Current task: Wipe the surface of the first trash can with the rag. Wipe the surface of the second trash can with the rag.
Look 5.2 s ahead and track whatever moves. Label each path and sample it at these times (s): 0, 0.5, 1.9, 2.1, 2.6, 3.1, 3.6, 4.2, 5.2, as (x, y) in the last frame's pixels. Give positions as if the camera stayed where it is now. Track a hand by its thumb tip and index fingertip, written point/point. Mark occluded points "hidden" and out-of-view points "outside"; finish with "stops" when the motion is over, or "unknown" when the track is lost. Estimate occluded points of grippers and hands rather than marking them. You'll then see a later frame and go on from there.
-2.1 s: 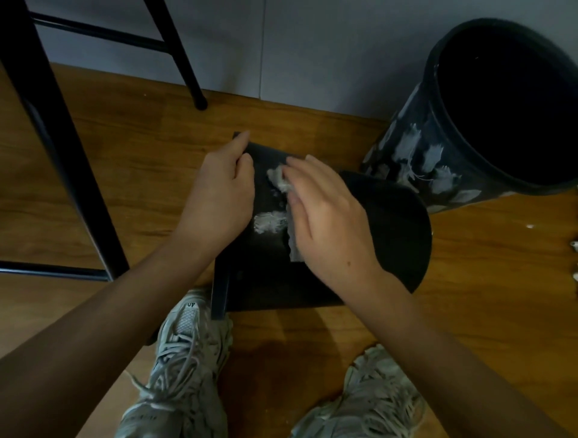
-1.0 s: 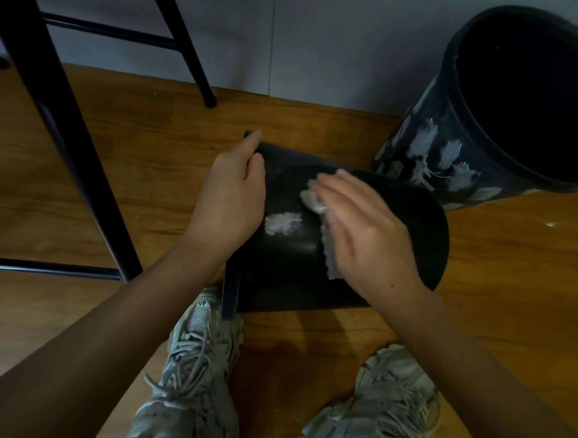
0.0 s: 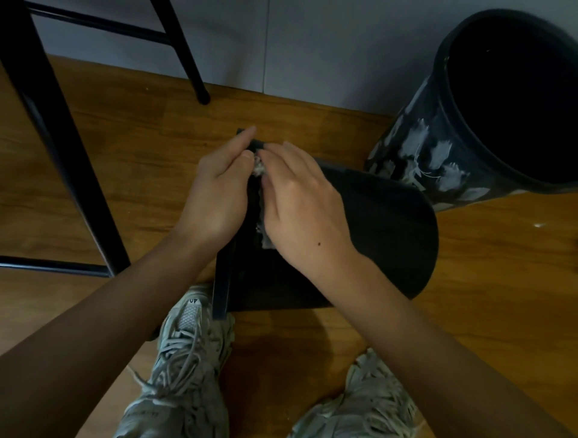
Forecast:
large black trash can: (327, 231) (328, 222) (324, 240) (330, 248) (326, 241) (297, 199) (300, 92) (307, 73) (299, 76)
gray rag: (262, 194) (268, 228) (361, 196) (256, 182) (404, 210) (447, 234) (432, 241) (453, 249) (492, 260)
left hand: (246, 152)/(250, 126) (246, 126)/(253, 106) (245, 172)/(249, 142) (245, 178)/(251, 146) (247, 175)/(250, 141) (258, 105)/(270, 50) (409, 94)/(465, 37) (389, 133)/(434, 89) (546, 251)/(515, 247)
right hand: (269, 174)/(266, 152) (241, 270)/(245, 220) (366, 176)/(352, 165) (262, 172)/(252, 156) (412, 186)/(397, 184) (471, 210)/(451, 203) (449, 216)/(435, 210) (464, 222)/(445, 211) (506, 262)/(518, 174)

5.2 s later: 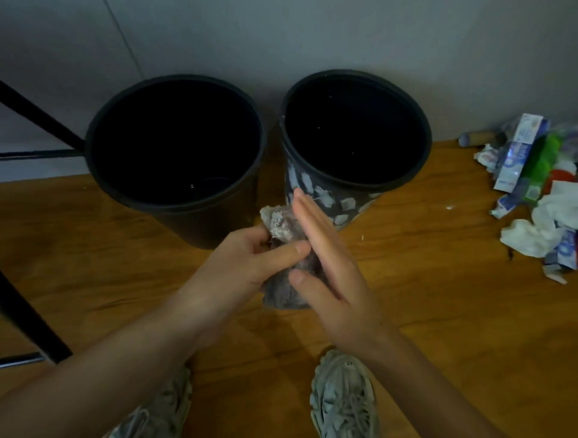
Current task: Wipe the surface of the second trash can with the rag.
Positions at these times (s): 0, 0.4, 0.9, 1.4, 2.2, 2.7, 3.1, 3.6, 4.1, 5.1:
small black trash can with white smears: (352, 144) (352, 144) (352, 144) (339, 150) (327, 284) (315, 299) (317, 303) (316, 301) (320, 300) (322, 300)
gray rag: (287, 260) (314, 247) (396, 242) (436, 242) (409, 240) (284, 280) (297, 268) (288, 249) (262, 259) (262, 292)
left hand: (309, 245)/(314, 245) (317, 230)/(330, 229) (348, 199)/(343, 172) (386, 189)/(372, 187) (253, 274)/(270, 292) (224, 301)/(240, 291) (245, 250)/(229, 214) (241, 245)/(242, 219) (233, 249)/(243, 224) (231, 250)/(237, 225)
right hand: (288, 260)/(291, 196) (317, 246)/(313, 229) (405, 234)/(406, 222) (446, 237)/(450, 223) (417, 233)/(421, 217) (288, 259)/(297, 223) (280, 265)/(302, 236) (278, 262)/(289, 239) (258, 269)/(262, 245) (265, 297)/(261, 280)

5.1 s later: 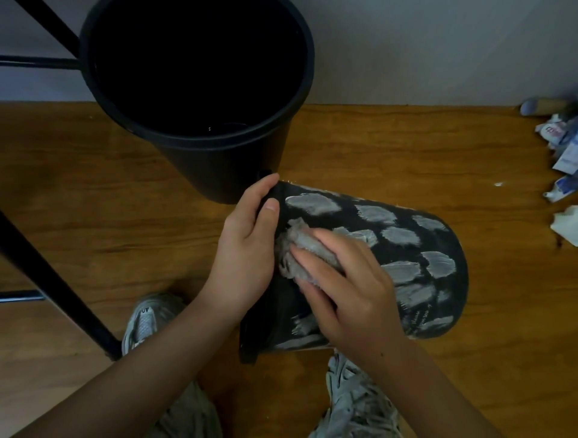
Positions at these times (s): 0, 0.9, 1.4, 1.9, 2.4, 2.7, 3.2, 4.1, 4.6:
small black trash can with white smears: (357, 269) (357, 272) (357, 274) (356, 272) (357, 271) (357, 274) (342, 275) stops
gray rag: (303, 251) (318, 232) (295, 245) (303, 266) (321, 252) (311, 259) (301, 251) (289, 250) (302, 250)
left hand: (270, 196)/(278, 168) (272, 202)/(282, 175) (268, 207)/(282, 178) (268, 201)/(278, 174) (270, 199)/(280, 171) (269, 207)/(274, 177) (256, 202)/(263, 174) (258, 210)/(266, 181) (257, 214)/(266, 186)
right hand: (307, 257)/(301, 237) (324, 233)/(325, 211) (290, 248)/(286, 228) (309, 261)/(296, 249) (332, 255)/(314, 240) (325, 259)/(310, 245) (314, 252)/(303, 236) (298, 255)/(294, 235) (309, 259)/(305, 232)

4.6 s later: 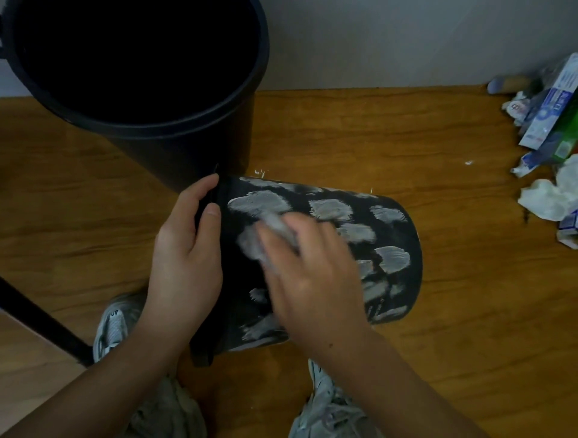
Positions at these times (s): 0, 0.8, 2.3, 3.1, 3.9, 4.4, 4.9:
gray rag: (265, 238) (289, 261) (267, 256) (343, 258) (341, 232) (347, 208) (326, 201)
left hand: (213, 203)/(222, 173) (214, 203)/(223, 174) (219, 214)/(227, 181) (217, 214)/(223, 180) (213, 207)/(220, 170) (308, 249)/(333, 200) (302, 214)/(311, 176)
right hand: (271, 247)/(267, 220) (301, 255)/(301, 200) (269, 235)/(273, 222) (339, 233)/(344, 238) (332, 208)/(341, 224) (349, 151)/(328, 174) (365, 201)/(346, 148)

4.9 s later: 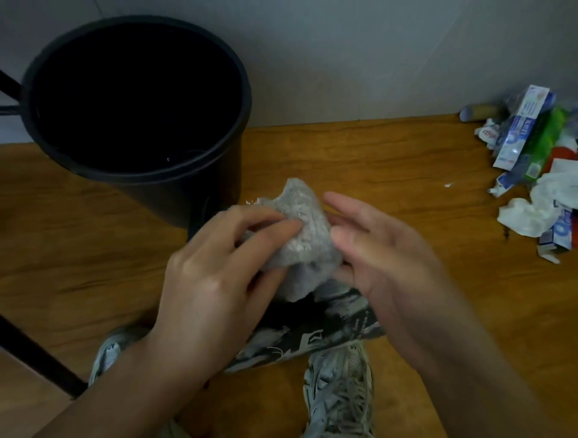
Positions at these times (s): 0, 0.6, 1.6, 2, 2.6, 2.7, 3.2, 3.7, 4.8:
gray rag: (298, 239) (288, 235) (317, 243) (289, 249) (310, 222) (312, 218) hidden hidden hidden
left hand: (279, 251)/(286, 217) (264, 202)/(269, 192) (297, 221)/(330, 177) (323, 250)/(316, 187) (306, 212)/(323, 166) (303, 220)/(293, 200) unknown
right hand: (325, 242)/(314, 192) (326, 220)/(303, 204) (291, 227)/(274, 215) (277, 214)/(266, 223) (339, 156)/(312, 186) (362, 124)/(325, 161) unknown

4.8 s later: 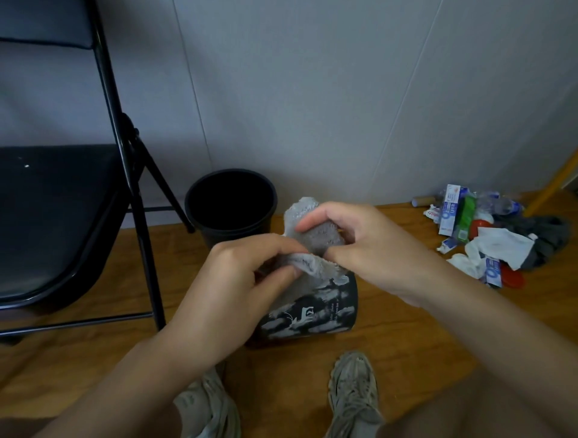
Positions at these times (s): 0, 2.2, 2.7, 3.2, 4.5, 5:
gray rag: (309, 248) (312, 224) (307, 248) (325, 250) (321, 261) (321, 261)
right hand: (316, 252)/(288, 231) (304, 203)/(310, 217) (300, 233)/(300, 241) (319, 245)/(323, 249) (314, 264)/(319, 264) (314, 264)/(318, 265)

